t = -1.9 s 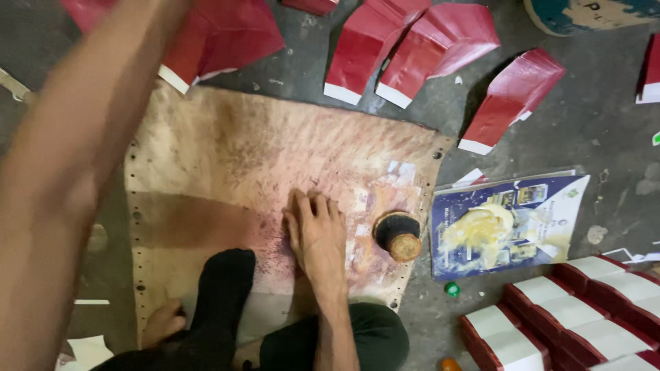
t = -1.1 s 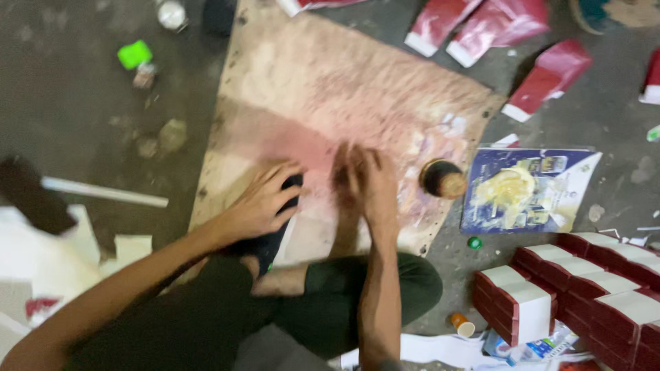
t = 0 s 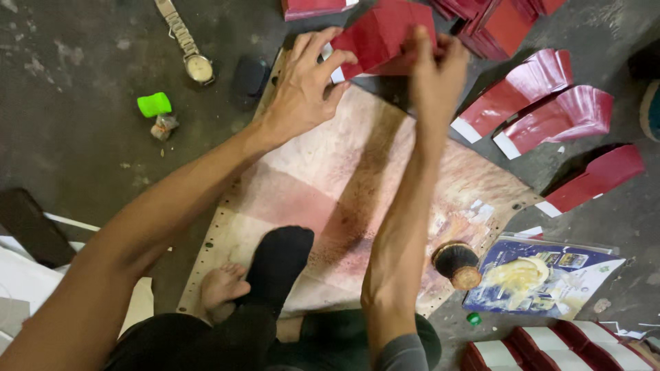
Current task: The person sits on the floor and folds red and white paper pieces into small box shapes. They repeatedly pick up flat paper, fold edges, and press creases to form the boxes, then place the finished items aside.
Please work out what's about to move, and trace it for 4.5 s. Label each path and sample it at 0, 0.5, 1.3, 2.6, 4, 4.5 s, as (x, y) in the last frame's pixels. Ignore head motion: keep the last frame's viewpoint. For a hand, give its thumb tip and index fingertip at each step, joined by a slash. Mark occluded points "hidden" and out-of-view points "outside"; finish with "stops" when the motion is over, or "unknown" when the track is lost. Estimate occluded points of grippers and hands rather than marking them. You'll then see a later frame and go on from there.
stack of red paper pieces with white tabs: (384, 39) (351, 179) (225, 211) (217, 233) (240, 214) (239, 211)
left hand: (346, 84)/(353, 55) (325, 193)/(326, 162) (205, 228)/(207, 208) (201, 247)/(214, 225) (211, 229)/(235, 209) (217, 223)/(230, 200)
right hand: (406, 14)/(437, 15) (358, 202)/(387, 177) (226, 218)/(231, 198) (230, 235)/(228, 215) (285, 225)/(282, 206) (295, 219)/(292, 208)

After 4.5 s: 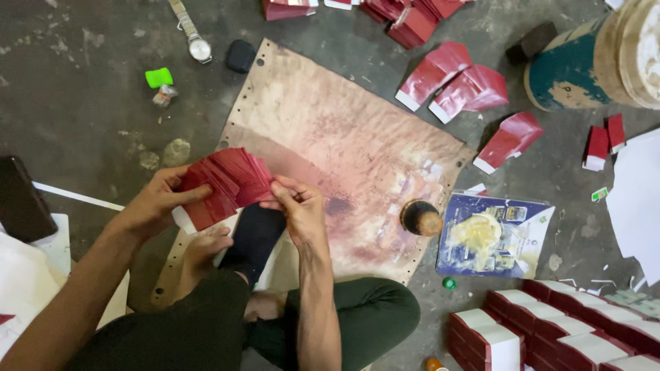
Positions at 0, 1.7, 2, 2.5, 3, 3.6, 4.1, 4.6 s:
stack of red paper pieces with white tabs: (224, 188) (72, 175) stops
stack of red paper pieces with white tabs: (415, 24) hidden hidden (414, 47) (440, 55) (313, 184) stops
left hand: (205, 191)/(216, 176) (238, 117)/(241, 99) (402, 55)/(375, 34) (405, 26)/(414, 31) (359, 64)/(371, 77) (309, 194)/(306, 165) (299, 194)/(312, 162) (309, 195)/(311, 163)

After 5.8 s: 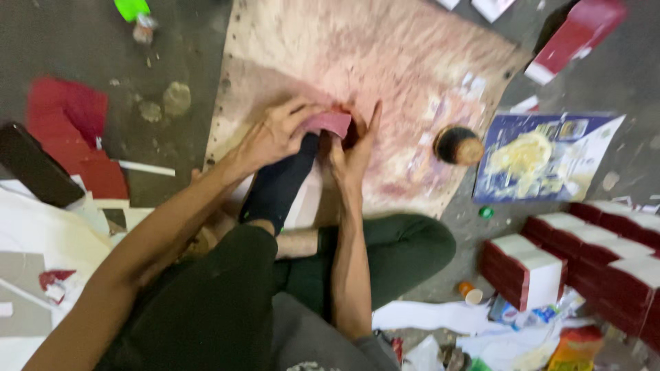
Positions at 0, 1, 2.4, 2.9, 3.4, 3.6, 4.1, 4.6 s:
stack of red paper pieces with white tabs: (330, 124) (333, 124) (319, 109) (315, 111) (314, 114) (313, 115) stops
left hand: (316, 129)/(325, 104) (318, 132)/(330, 111) (307, 115)/(317, 92) (312, 121)/(317, 88) (312, 112)/(315, 92) (312, 115)/(313, 93) (311, 123)/(314, 100) (308, 128)/(312, 103)
right hand: (332, 126)/(388, 99) (365, 137)/(402, 118) (285, 175)/(270, 150) (307, 126)/(359, 89) (299, 171)/(308, 147) (312, 167)/(309, 143) (301, 160)/(333, 121) (318, 147)/(327, 118)

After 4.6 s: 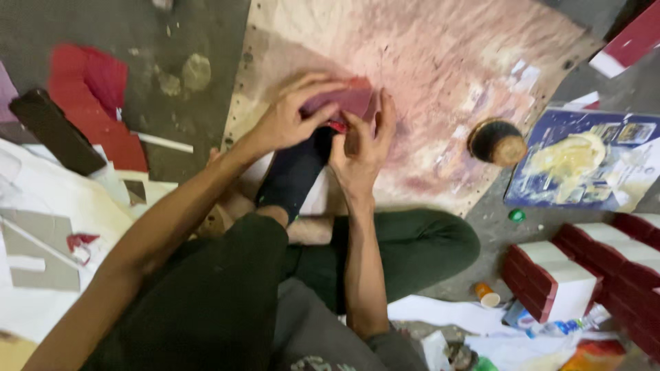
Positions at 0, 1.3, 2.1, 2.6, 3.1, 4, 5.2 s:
stack of red paper pieces with white tabs: (340, 102) (340, 111) hidden hidden outside hidden hidden
stack of red paper pieces with white tabs: outside outside outside outside outside (390, 114) (363, 122)
right hand: (342, 132)/(355, 102) (344, 116)/(390, 89) outside unknown

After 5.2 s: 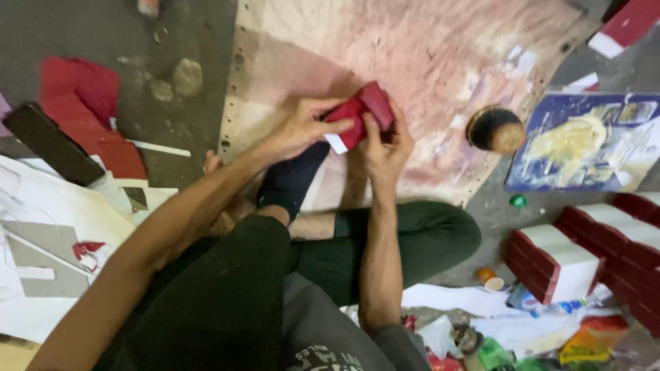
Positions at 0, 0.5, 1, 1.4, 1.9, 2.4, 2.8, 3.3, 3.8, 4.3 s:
stack of red paper pieces with white tabs: (358, 115) (335, 123) (328, 128) (344, 125) (341, 128) (345, 142) (364, 92) (337, 105) (326, 100) (373, 129)
left hand: (351, 115)/(361, 97) (348, 117)/(360, 107) (348, 116)/(356, 109) (347, 127)/(354, 113) (347, 136)/(353, 122) (343, 150)/(356, 128) (338, 117)/(374, 75) (345, 138)/(339, 65) (340, 98)/(343, 80) (355, 140)/(348, 125)
right hand: (367, 116)/(386, 92) (358, 108)/(373, 84) (359, 113)/(384, 87) (372, 113)/(383, 91) (372, 113)/(376, 95) (410, 117)/(394, 101) (307, 146)/(369, 102) (363, 111)/(395, 81) (324, 125)/(356, 89) (405, 133)/(380, 119)

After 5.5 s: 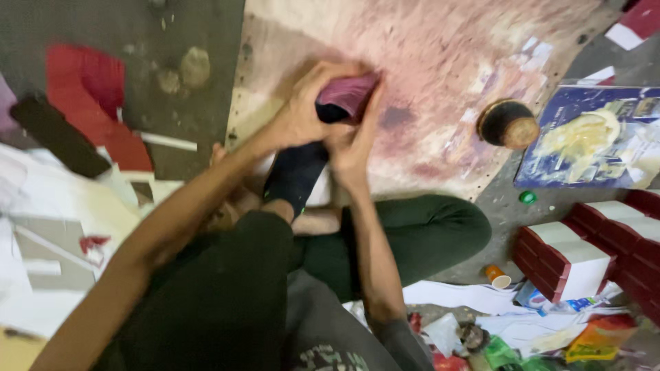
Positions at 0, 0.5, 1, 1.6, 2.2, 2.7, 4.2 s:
left hand: (347, 123)/(346, 67) (348, 89)/(350, 72) (349, 91)/(342, 69) (348, 80)/(340, 77) (351, 82)/(341, 71) (349, 86)/(341, 77) (351, 91)/(342, 70)
right hand: (340, 120)/(384, 80) (339, 125)/(373, 88) (350, 124)/(365, 99) (345, 124)/(369, 101) (349, 128)/(366, 101) (349, 121)/(404, 96) (342, 128)/(385, 97)

